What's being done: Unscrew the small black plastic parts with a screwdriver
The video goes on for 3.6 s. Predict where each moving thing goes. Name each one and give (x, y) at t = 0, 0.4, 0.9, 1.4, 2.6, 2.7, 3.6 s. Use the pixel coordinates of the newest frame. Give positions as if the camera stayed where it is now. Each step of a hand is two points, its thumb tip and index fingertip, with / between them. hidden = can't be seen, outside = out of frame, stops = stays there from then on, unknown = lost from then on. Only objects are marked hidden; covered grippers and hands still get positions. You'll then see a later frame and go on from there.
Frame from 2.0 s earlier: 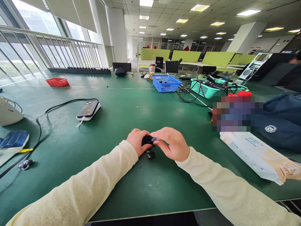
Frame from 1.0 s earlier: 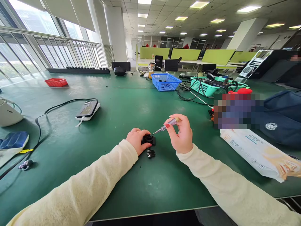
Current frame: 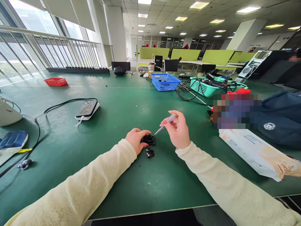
clear-handled screwdriver: (164, 125) (162, 130) (158, 134) (160, 133) (171, 123) stops
black plastic housing: (149, 140) (149, 140) (148, 139) (149, 139) (149, 139) (149, 139) (137, 139)
left hand: (145, 144)/(150, 133) (145, 144)/(151, 134) (146, 145)/(150, 134) (145, 145)/(150, 134) (132, 141)/(139, 133) (134, 143)/(139, 135) (135, 141)/(137, 137)
right hand: (164, 120)/(169, 113) (161, 127)/(162, 120) (155, 136)/(158, 130) (155, 133)/(159, 129) (174, 116)/(178, 113) (173, 116)/(176, 114) (171, 116)/(173, 113)

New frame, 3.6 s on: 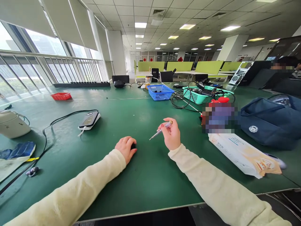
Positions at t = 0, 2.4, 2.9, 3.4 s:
black plastic housing: (134, 146) hidden (73, 141) hidden

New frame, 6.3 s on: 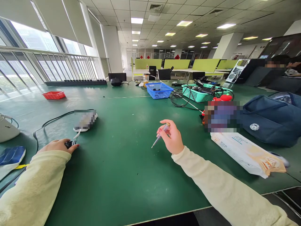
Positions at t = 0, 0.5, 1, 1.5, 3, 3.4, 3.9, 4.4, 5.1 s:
black plastic housing: (70, 144) (70, 144) (70, 144) (70, 146) (144, 152) stops
right hand: (159, 128)/(160, 124) (159, 128)/(160, 124) (158, 129)/(160, 124) (159, 129)/(160, 124) (160, 129)/(162, 139) (159, 127)/(161, 137) (159, 127)/(165, 138) (158, 127)/(169, 138) (156, 129)/(162, 140)

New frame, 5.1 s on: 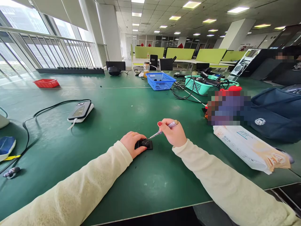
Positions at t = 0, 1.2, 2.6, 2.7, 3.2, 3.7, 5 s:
clear-handled screwdriver: (162, 131) (160, 124) (159, 125) (160, 125) (148, 157) (145, 156) (143, 154)
right hand: (157, 121)/(162, 133) (163, 115)/(163, 107) (160, 118)/(162, 115) (164, 113)/(166, 115) (143, 192)/(151, 179) (127, 203)/(143, 185) (132, 182)/(137, 180)

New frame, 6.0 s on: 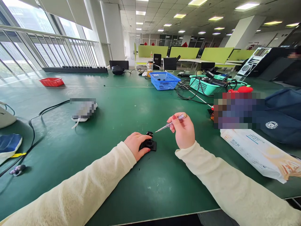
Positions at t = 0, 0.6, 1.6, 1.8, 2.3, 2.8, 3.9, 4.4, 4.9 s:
clear-handled screwdriver: (170, 124) (164, 129) (166, 133) (164, 135) (174, 125) (168, 123) (169, 123) (168, 123) (167, 124)
black plastic housing: (149, 145) (149, 145) (147, 145) (148, 145) (149, 142) (149, 145) (149, 136) (145, 139) (79, 135)
left hand: (149, 148)/(151, 138) (148, 149)/(151, 139) (149, 149)/(152, 139) (149, 149)/(152, 139) (149, 145)/(151, 138) (137, 139)/(139, 136) (152, 146)/(154, 137) (149, 148)/(149, 142) (83, 136)/(86, 132)
right hand: (173, 115)/(173, 119) (161, 123)/(164, 117) (167, 126)/(167, 118) (162, 132)/(159, 124) (173, 120)/(180, 112) (166, 120)/(172, 112) (166, 122)/(170, 113) stops

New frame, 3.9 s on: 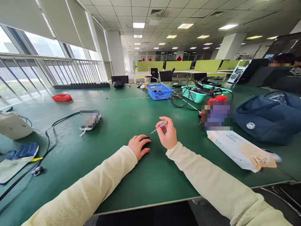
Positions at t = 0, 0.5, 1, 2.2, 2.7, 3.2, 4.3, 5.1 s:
black plastic housing: (145, 140) (142, 143) (86, 141) (71, 145) stops
left hand: (148, 148)/(150, 141) (145, 150)/(146, 145) (90, 142)/(92, 139) (68, 137)/(68, 131) unknown

